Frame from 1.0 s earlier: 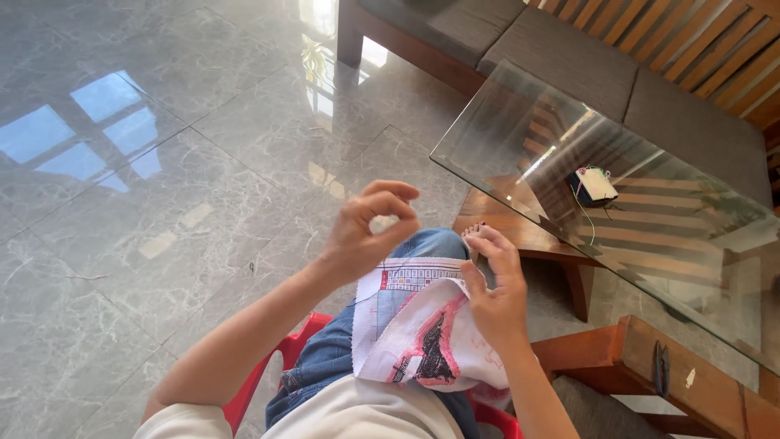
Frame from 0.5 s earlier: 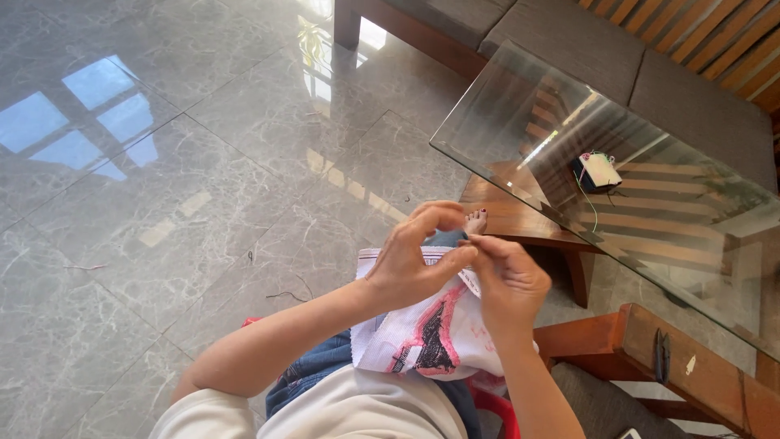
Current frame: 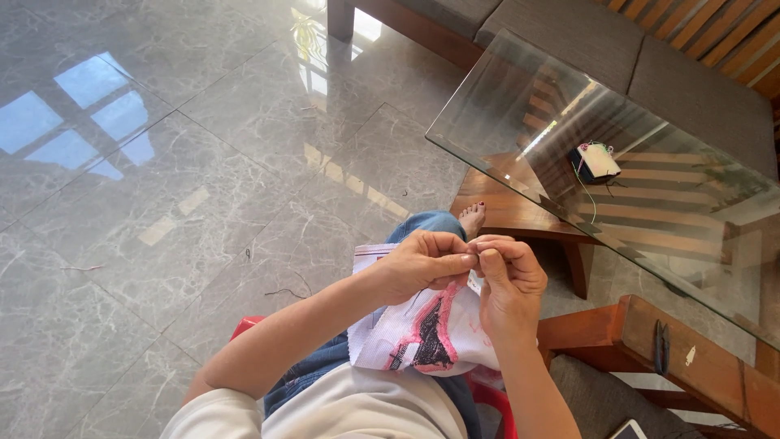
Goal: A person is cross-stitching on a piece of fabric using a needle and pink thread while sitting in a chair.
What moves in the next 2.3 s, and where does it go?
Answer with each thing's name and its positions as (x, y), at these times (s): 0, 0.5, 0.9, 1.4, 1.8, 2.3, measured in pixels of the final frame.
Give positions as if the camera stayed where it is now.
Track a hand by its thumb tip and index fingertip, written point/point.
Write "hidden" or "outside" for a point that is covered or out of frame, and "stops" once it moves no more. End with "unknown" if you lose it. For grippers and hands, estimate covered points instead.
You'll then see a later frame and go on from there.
needle with dark thread: (473, 255) (513, 279) (428, 276) (442, 262) (536, 245) (535, 245)
left hand: (472, 259)/(471, 264) (350, 257)/(353, 261) (347, 261)/(352, 268) (401, 278)/(401, 286) (394, 288)/(399, 290) (390, 298)/(394, 300)
right hand: (488, 253)/(485, 252) (715, 299)/(733, 322) (541, 264)/(548, 241) (495, 239)/(495, 239) (676, 182)/(680, 193) (683, 194)/(682, 203)

